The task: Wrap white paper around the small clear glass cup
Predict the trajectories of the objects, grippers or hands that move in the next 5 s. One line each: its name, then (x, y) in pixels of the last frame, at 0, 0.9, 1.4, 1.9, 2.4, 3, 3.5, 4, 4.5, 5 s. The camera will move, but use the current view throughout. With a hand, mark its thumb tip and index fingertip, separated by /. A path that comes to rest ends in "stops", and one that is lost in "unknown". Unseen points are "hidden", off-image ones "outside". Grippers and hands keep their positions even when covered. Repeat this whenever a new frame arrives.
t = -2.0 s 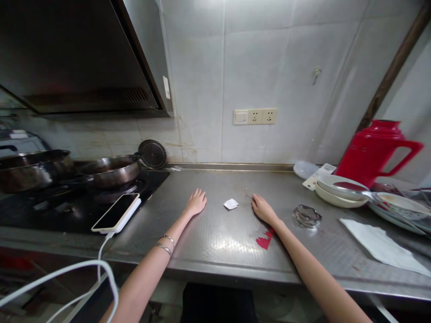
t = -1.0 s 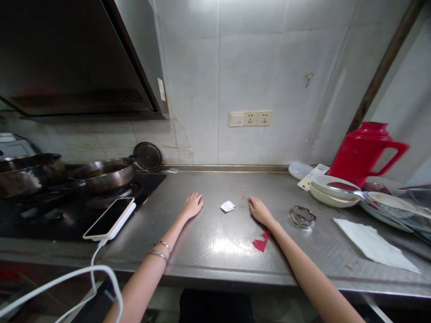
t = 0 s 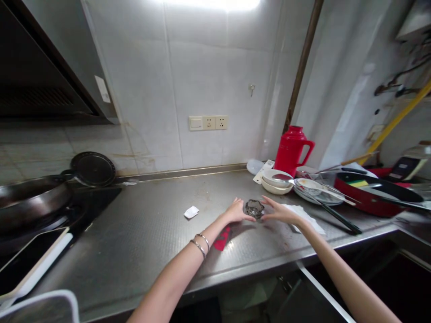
small clear glass cup: (254, 209) (211, 203) (141, 216) (126, 225) stops
left hand: (257, 223)/(248, 206) (212, 216)/(208, 198) (133, 231)/(136, 210) (116, 242)/(122, 222) (114, 243)/(121, 225) (115, 244)/(120, 221) (148, 210)/(153, 204) (171, 211)/(174, 207) (172, 211)/(174, 207) (189, 220)/(186, 208)
right hand: (264, 217)/(260, 195) (215, 215)/(216, 192) (138, 231)/(147, 202) (121, 242)/(131, 211) (119, 243)/(130, 213) (119, 243)/(128, 213) (192, 205)/(190, 195) (214, 206)/(212, 199) (214, 206)/(212, 200) (214, 205)/(211, 202)

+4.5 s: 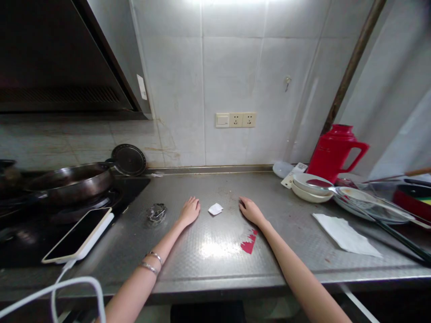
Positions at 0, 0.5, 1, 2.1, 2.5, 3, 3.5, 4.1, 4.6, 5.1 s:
small folded white paper: (215, 209) (215, 209) (217, 209) (221, 206) (192, 215) (157, 223) (159, 221) (157, 221) (158, 220) (162, 217)
left hand: (199, 204)/(200, 201) (216, 216)/(213, 204) (212, 214)/(214, 207) (221, 214)/(216, 213) (185, 219)/(182, 221) (145, 225)/(142, 218) (154, 225)/(152, 214) (153, 226)/(153, 214) (151, 225)/(153, 211) (155, 222)/(157, 207)
right hand: (241, 205)/(237, 199) (241, 204)/(237, 201) (241, 205)/(236, 198) (226, 202)/(224, 197) (202, 209)/(198, 206) (171, 215)/(166, 215) (169, 216)/(165, 212) (157, 225)/(159, 212) (159, 225)/(157, 206) (163, 221)/(160, 205)

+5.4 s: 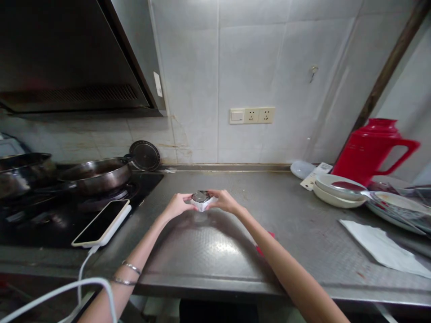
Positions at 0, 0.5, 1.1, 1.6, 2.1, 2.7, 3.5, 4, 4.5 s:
small clear glass cup: (201, 197) (238, 199) (239, 204) (239, 204) (239, 205) (240, 206) stops
small folded white paper: (202, 205) (239, 207) (239, 213) (238, 213) (238, 213) (239, 214) (239, 217) (240, 201) (241, 197)
left hand: (197, 210)/(199, 197) (234, 210)/(236, 201) (234, 214)/(237, 205) (234, 214)/(235, 206) (233, 215)/(234, 206) (232, 215)/(234, 206) (230, 211)/(227, 198) (240, 203)/(237, 198) (239, 200)/(242, 200)
right hand: (206, 210)/(202, 194) (244, 212)/(240, 195) (244, 215)/(240, 198) (244, 216)/(240, 199) (243, 217)/(239, 199) (244, 218)/(239, 200) (248, 211)/(250, 211) (247, 199)/(249, 201) (244, 199)/(242, 199)

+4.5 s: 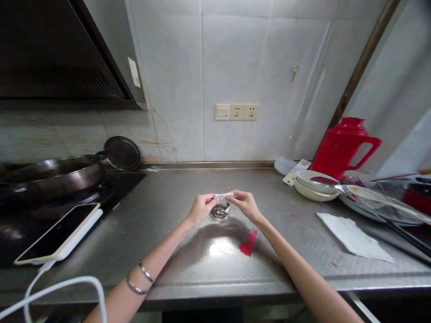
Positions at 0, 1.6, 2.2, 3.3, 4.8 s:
small folded white paper: (224, 196) hidden (218, 208) hidden (220, 205)
left hand: (221, 199)/(224, 199) (224, 220)/(218, 198) stops

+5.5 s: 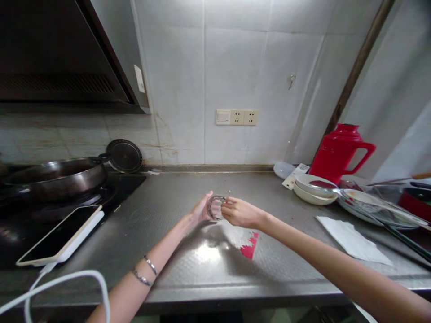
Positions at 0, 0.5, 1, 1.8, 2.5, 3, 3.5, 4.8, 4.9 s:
small clear glass cup: (216, 207) (214, 206) (214, 202) (217, 199) (219, 197) (220, 201) (220, 199) (218, 202) (218, 202)
small folded white paper: (221, 207) (217, 210) (212, 203) (223, 205) stops
right hand: (224, 215)/(228, 218) (224, 214)/(224, 216) (210, 216)/(211, 217) (229, 205)/(229, 208) (223, 209)/(221, 210) (228, 211)/(226, 211) (220, 211)/(218, 210) (226, 211)/(224, 213) (226, 210)/(224, 212)

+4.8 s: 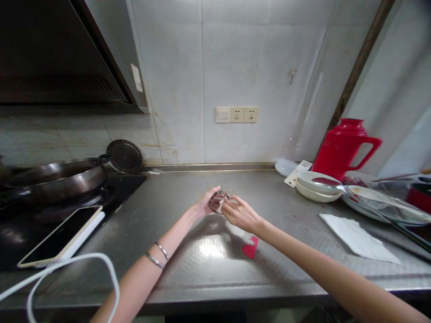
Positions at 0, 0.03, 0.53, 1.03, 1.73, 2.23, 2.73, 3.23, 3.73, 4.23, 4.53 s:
right hand: (227, 210)/(225, 212) (227, 209)/(225, 211) (219, 208)/(217, 207) (229, 209)/(228, 212) (222, 206)/(219, 206) (226, 210)/(226, 212) (218, 211)/(215, 208) (226, 210)/(226, 212) (220, 214)/(216, 212) (227, 210)/(223, 211) (230, 212)/(226, 213)

